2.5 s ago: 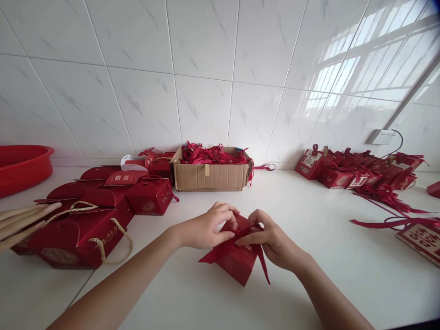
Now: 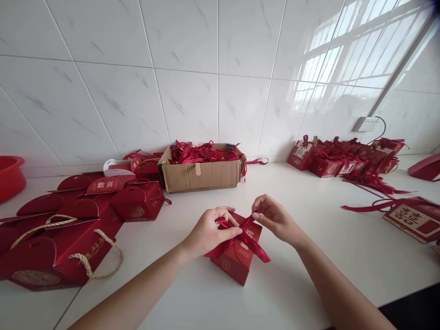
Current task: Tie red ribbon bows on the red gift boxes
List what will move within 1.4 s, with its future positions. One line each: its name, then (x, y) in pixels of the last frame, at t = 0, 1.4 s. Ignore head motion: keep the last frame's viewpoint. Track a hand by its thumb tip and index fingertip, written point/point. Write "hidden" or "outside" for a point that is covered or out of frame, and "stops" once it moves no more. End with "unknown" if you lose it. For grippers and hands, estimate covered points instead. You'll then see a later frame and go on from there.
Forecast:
red gift box with printed label: (236, 254) (231, 244)
right hand: (255, 214)/(256, 211) (229, 267)/(221, 272)

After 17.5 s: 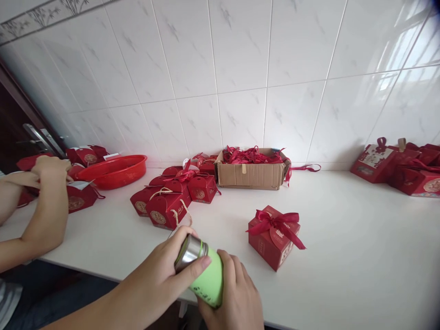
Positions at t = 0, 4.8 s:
left hand: (211, 252)/(205, 249) (117, 252)/(104, 250)

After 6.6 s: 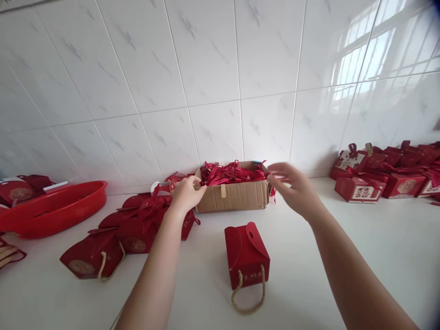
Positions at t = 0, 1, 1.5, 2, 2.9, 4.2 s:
long red satin ribbon: hidden (249, 246) (283, 241) (305, 259) (300, 280) (284, 272)
right hand: (271, 176)/(267, 171) (250, 187)/(247, 183) (289, 175)/(290, 166) (287, 176)/(294, 192) (257, 226)/(269, 235) (250, 229)/(239, 231)

